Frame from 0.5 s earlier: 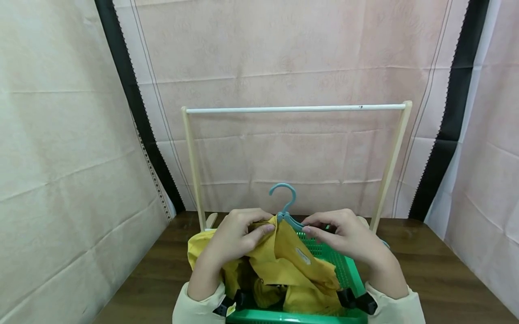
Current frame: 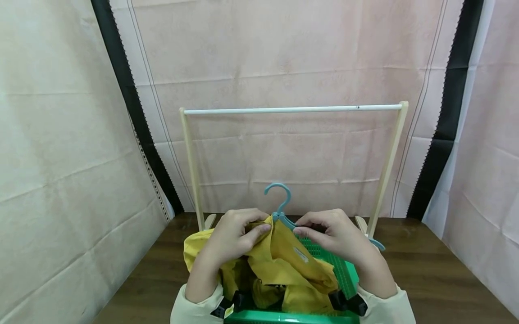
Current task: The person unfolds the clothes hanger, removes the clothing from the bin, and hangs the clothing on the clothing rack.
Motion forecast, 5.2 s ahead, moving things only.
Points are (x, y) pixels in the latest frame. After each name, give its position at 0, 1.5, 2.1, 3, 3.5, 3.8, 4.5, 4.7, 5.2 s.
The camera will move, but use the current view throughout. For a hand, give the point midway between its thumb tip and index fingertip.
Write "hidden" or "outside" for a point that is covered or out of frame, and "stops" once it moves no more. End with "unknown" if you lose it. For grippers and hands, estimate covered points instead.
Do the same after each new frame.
light blue folding clothes hanger: (278, 216) (274, 207) (279, 210) (258, 198) (246, 194) (239, 192) (236, 193) (235, 194) (230, 195)
left hand: (271, 226) (269, 217) (273, 220) (253, 208) (242, 205) (236, 203) (234, 205) (231, 205) (226, 207)
right hand: (295, 232) (272, 241) (270, 246) (286, 249) (310, 251) (321, 247) (336, 233) (332, 230) (340, 224)

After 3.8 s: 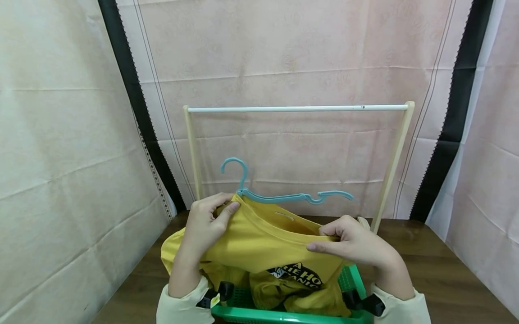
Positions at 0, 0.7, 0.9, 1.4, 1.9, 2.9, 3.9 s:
light blue folding clothes hanger: (242, 191) (240, 192) (239, 192) (234, 193) (238, 199) (248, 205) (263, 210)
yellow printed T-shirt: (273, 265) (278, 264) (279, 263) (279, 262) (281, 263) (282, 264) (285, 265)
left hand: (240, 202) (237, 203) (235, 203) (230, 205) (232, 211) (242, 217) (256, 224)
right hand: (325, 246) (340, 233) (337, 230) (344, 224) (355, 217) (347, 228) (316, 221)

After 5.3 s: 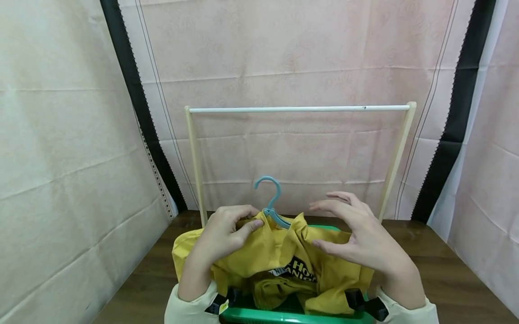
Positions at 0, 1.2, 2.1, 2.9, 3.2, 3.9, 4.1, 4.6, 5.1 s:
light blue folding clothes hanger: (269, 212) (284, 216) (293, 215) (289, 218) (286, 215) (291, 207) (290, 208) (289, 211) (291, 215)
left hand: (261, 224) (276, 229) (275, 231) (282, 233) (275, 231) (263, 221) (260, 229) (264, 233) (272, 236)
right hand: (309, 226) (303, 240) (310, 236) (301, 233) (304, 232) (329, 231) (329, 231) (321, 233) (305, 237)

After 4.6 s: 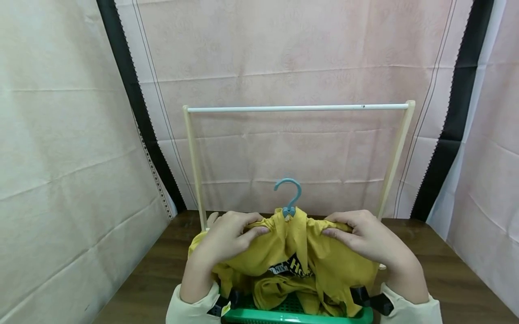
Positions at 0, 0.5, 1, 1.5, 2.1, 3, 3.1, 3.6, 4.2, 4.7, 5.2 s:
light blue folding clothes hanger: (289, 211) (290, 215) (286, 213) (291, 204) (314, 188) (341, 172) (338, 169) (334, 136) (331, 126) (327, 130) (327, 130)
yellow printed T-shirt: (290, 265) (291, 267) (289, 266) (291, 261) (299, 252) (311, 242) (311, 240) (312, 218) (318, 208) stops
left hand: (263, 233) (271, 236) (267, 233) (267, 219) (234, 202) (226, 220) (228, 217) (236, 213) (243, 216) stops
right hand: (320, 232) (304, 237) (327, 230) (334, 226) (354, 215) (377, 204) (375, 200) (369, 167) (363, 147) (360, 153) (360, 147)

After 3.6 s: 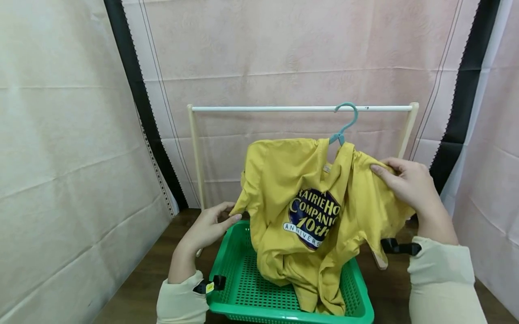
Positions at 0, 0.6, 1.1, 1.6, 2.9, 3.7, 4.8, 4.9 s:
yellow printed T-shirt: (315, 218) (321, 208) stops
left hand: (240, 212) (246, 215) (247, 215) (245, 215) (251, 216) (293, 220) (286, 231) (285, 230)
right hand: (372, 168) (367, 149) (363, 154) (363, 148) (346, 152) (308, 209) (323, 220) (323, 222)

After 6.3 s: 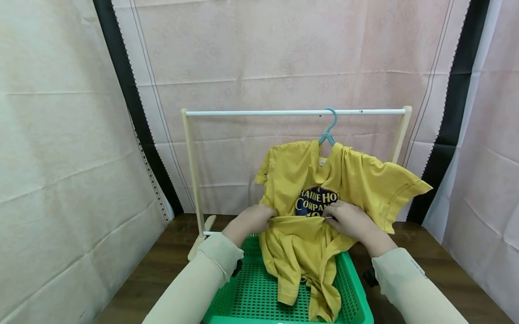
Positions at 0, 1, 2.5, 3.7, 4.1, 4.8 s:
left hand: (272, 224) (271, 208) (276, 236) (284, 230) stops
right hand: (323, 219) (325, 202) (319, 232) (319, 233) (320, 237) (326, 235)

